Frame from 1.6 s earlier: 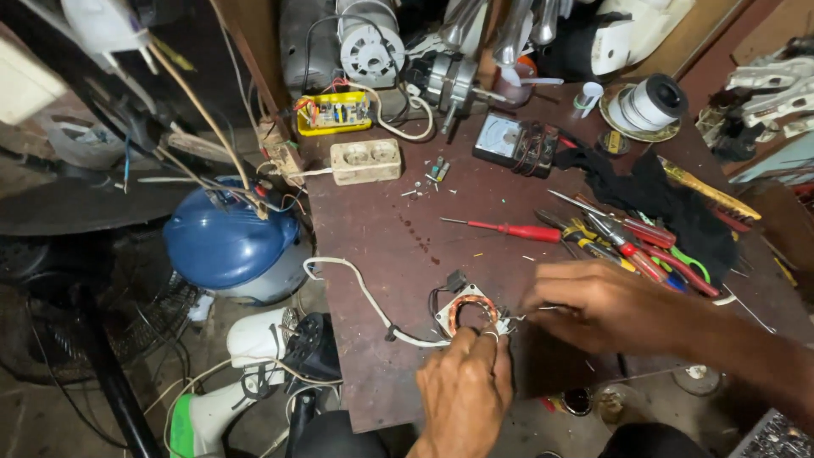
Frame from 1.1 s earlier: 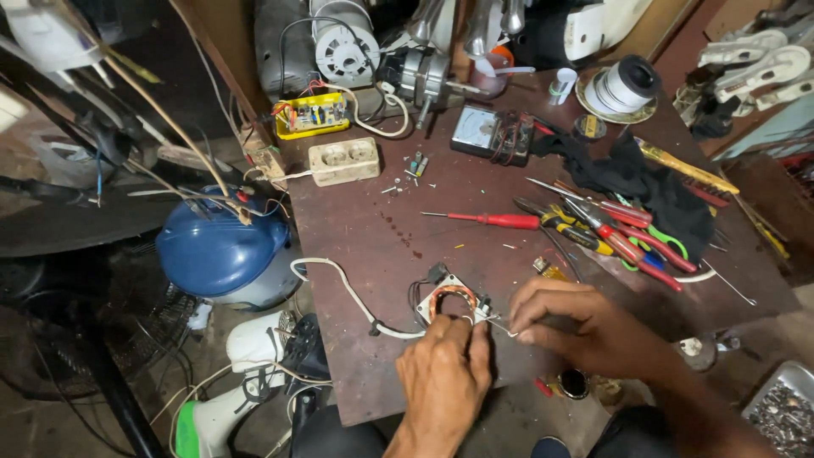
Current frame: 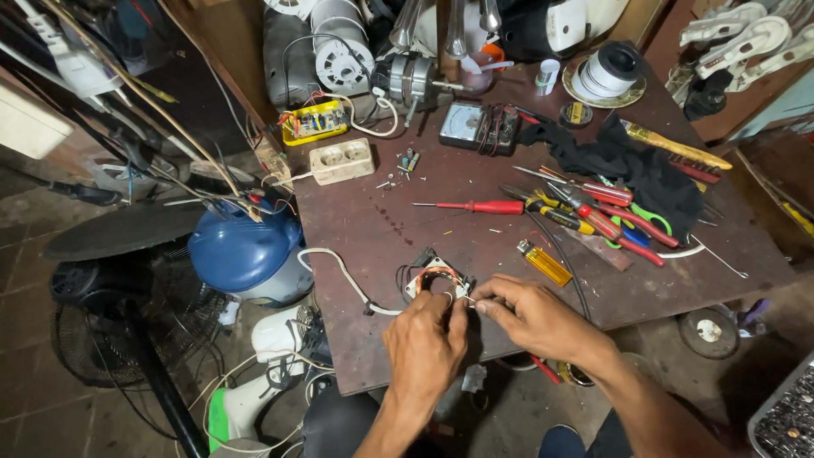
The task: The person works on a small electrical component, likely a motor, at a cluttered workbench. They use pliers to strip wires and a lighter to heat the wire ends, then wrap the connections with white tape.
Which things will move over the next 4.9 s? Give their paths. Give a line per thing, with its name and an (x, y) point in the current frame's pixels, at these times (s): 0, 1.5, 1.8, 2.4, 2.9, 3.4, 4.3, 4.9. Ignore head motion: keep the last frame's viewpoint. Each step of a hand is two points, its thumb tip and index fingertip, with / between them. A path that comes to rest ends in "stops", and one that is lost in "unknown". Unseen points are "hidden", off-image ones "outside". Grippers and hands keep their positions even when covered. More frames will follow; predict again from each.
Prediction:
thin white tying string: (472, 300) (478, 295) (476, 289) (476, 287) (465, 297) (466, 295) (486, 289) (477, 292)
left hand: (461, 303)/(448, 319) (461, 303)/(449, 321) (460, 302)/(449, 322) (459, 302)/(450, 319) (460, 305)/(449, 321) (459, 304)/(451, 281) (461, 302)/(458, 282) (461, 302)/(456, 307)
right hand: (481, 306)/(473, 303) (483, 294)/(480, 289) (481, 292)/(475, 286) (476, 295)/(470, 284) (472, 301)/(465, 298) (475, 299)/(467, 298) (502, 294)/(495, 286) (488, 295)/(482, 292)

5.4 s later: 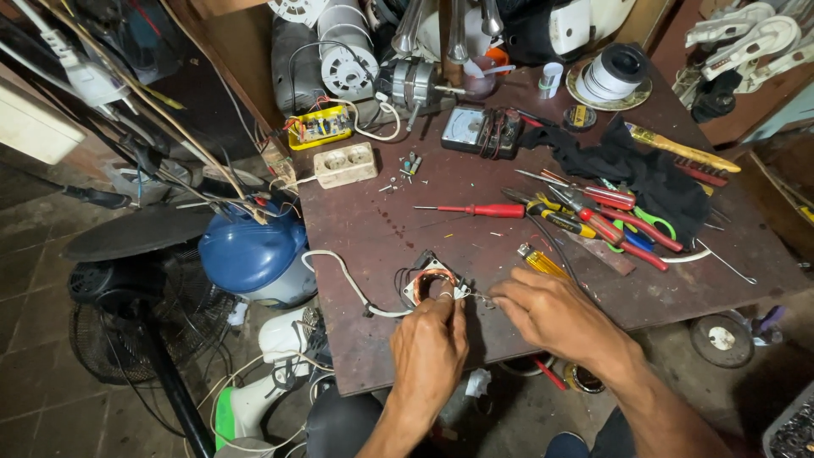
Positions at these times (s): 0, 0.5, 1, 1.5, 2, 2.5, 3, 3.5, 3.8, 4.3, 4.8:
thin white tying string: (483, 296) (485, 298) (488, 306) (485, 306) (479, 313) (473, 296) (473, 298) (471, 292) (468, 284) (459, 272) (468, 262)
right hand: (500, 302)/(491, 293) (506, 304)/(501, 302) (520, 316)/(515, 317) (516, 321)/(524, 328) (499, 327)/(497, 333) (476, 300)/(478, 311) (487, 296)/(489, 310) (481, 287)/(482, 300) (480, 272)/(479, 281) (459, 250)/(458, 257) (461, 238)/(463, 243)

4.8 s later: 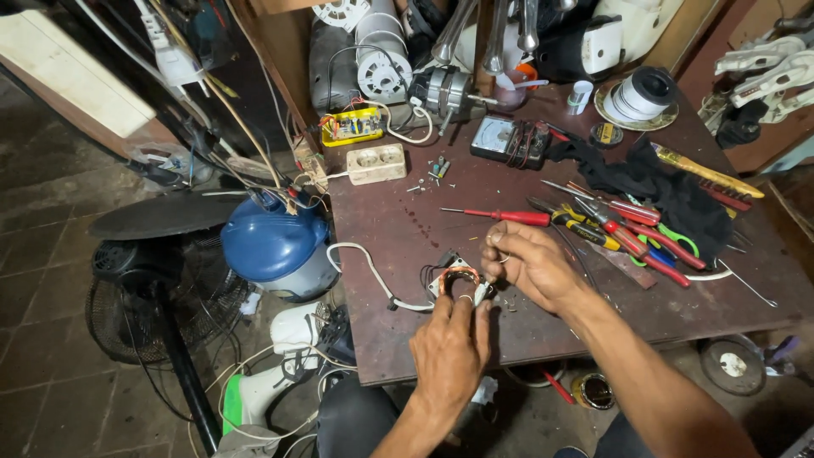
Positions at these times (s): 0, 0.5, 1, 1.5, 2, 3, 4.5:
thin white tying string: (496, 265) (493, 282) (499, 282) (488, 266) (491, 251) (466, 260) (485, 269)
left hand: (485, 305)/(472, 306) (490, 296)/(462, 325) (484, 293)/(475, 321) (482, 293)/(472, 317) (482, 293)/(471, 320) (474, 299)/(474, 318) (486, 306)/(487, 343)
right hand: (491, 240)/(493, 245) (493, 245)/(498, 250) (508, 242)/(497, 245) (505, 241)/(493, 237) (541, 211)/(555, 188) (480, 267)/(472, 259) (492, 285)/(484, 280)

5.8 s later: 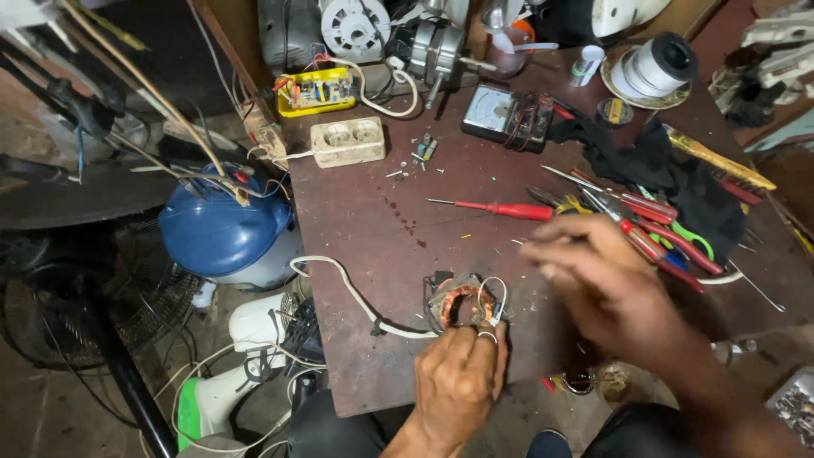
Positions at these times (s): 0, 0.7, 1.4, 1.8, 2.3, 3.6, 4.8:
small motor stator with copper windings and attached leads: (463, 304) (471, 322) (471, 324) (463, 322) (454, 303) stops
thin white tying string: (500, 288) (520, 333) (539, 377) (539, 377) (539, 377) (523, 361) (529, 344)
left hand: (504, 325)/(483, 362) (511, 338)/(494, 379) (510, 347)/(491, 384) (504, 346)/(485, 384) (486, 316)/(468, 347) (486, 317)/(469, 331) (491, 316)/(474, 337)
right hand: (553, 279)/(520, 262) (535, 337)/(534, 334) (506, 266)/(498, 260) (399, 242)/(418, 266) (461, 239)/(452, 236) (494, 308)/(485, 304) (535, 345)/(525, 336)

